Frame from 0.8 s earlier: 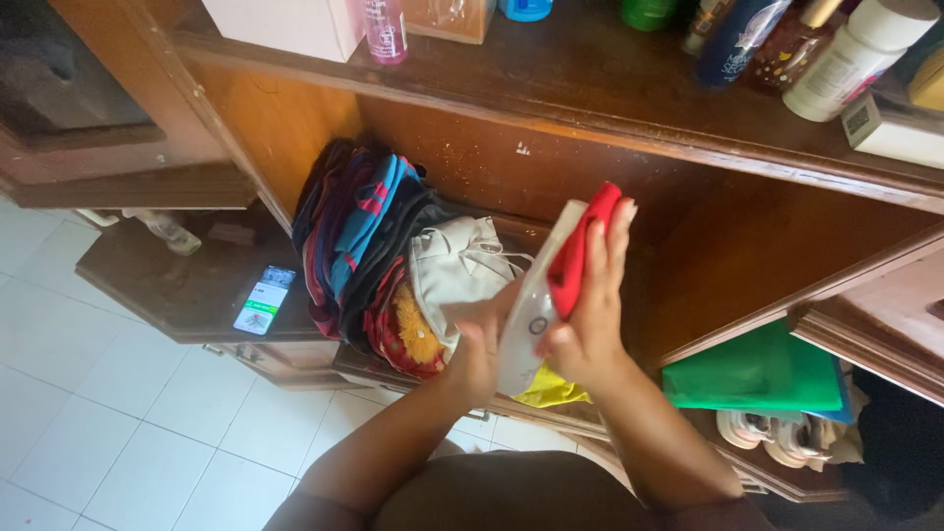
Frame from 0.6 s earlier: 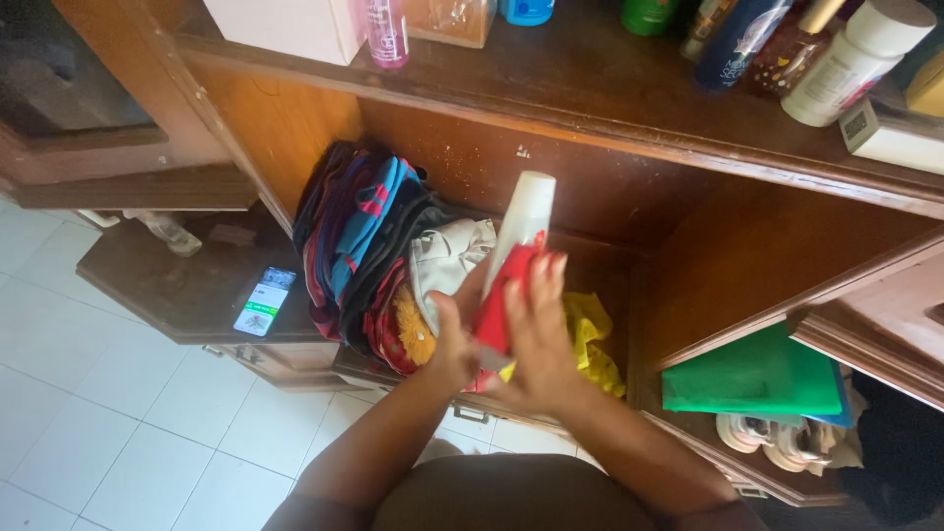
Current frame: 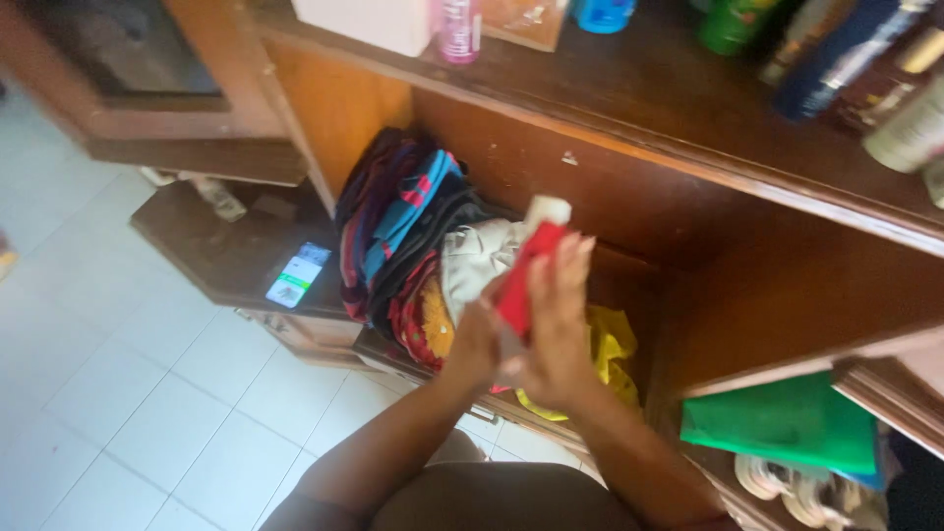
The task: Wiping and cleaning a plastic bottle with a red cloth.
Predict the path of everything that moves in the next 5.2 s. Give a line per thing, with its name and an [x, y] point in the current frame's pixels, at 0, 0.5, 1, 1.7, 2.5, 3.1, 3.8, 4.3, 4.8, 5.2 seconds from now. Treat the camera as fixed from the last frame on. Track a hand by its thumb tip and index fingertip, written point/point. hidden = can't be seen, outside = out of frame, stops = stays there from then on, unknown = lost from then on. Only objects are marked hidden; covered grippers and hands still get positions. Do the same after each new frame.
white plastic rose water bottle: [524, 276] [439, 255] [388, 250] [362, 264] [405, 302] [370, 247] [441, 300] [453, 302] [450, 299] [448, 309]
red cloth: [528, 280] [440, 315] [430, 297] [430, 321] [393, 258] [370, 304] [452, 247] [482, 263] [493, 270] [488, 273]
left hand: [500, 308]/[518, 271] [385, 275]/[433, 244] [338, 258]/[413, 222] [325, 255]/[378, 238] [347, 286]/[404, 245] [325, 275]/[362, 228] [445, 360]/[447, 280] [445, 329]/[429, 287] [457, 348]/[428, 265] [449, 346]/[437, 271]
right hand: [505, 358]/[547, 258] [431, 395]/[438, 296] [435, 346]/[436, 275] [418, 343]/[410, 329] [371, 332]/[390, 234] [345, 386]/[379, 279] [418, 272]/[453, 214] [472, 282]/[475, 251] [520, 270]/[505, 212] [486, 279]/[477, 245]

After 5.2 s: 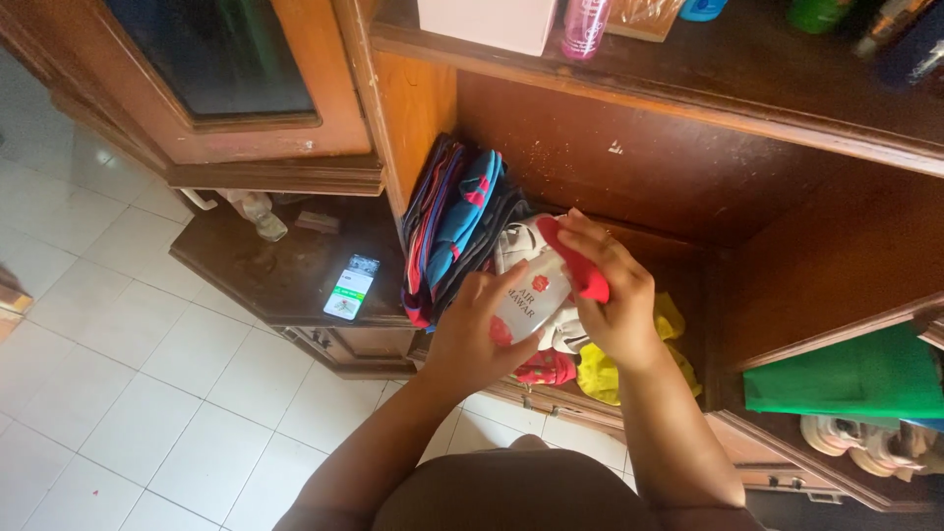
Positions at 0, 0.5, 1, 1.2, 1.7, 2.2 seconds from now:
white plastic rose water bottle: [533, 299] [560, 306] [554, 296] [549, 266] [601, 303] [678, 281]
red cloth: [575, 260] [611, 265] [575, 269] [547, 288] [640, 256] [708, 245]
left hand: [535, 337]/[521, 263] [575, 358]/[549, 273] [543, 288]/[578, 243] [515, 263]/[554, 238] [563, 276]/[616, 259] [644, 263]/[689, 241]
right hand: [570, 267]/[566, 232] [598, 282]/[613, 238] [548, 310]/[583, 234] [529, 334]/[550, 259] [601, 296]/[660, 225] [670, 288]/[730, 215]

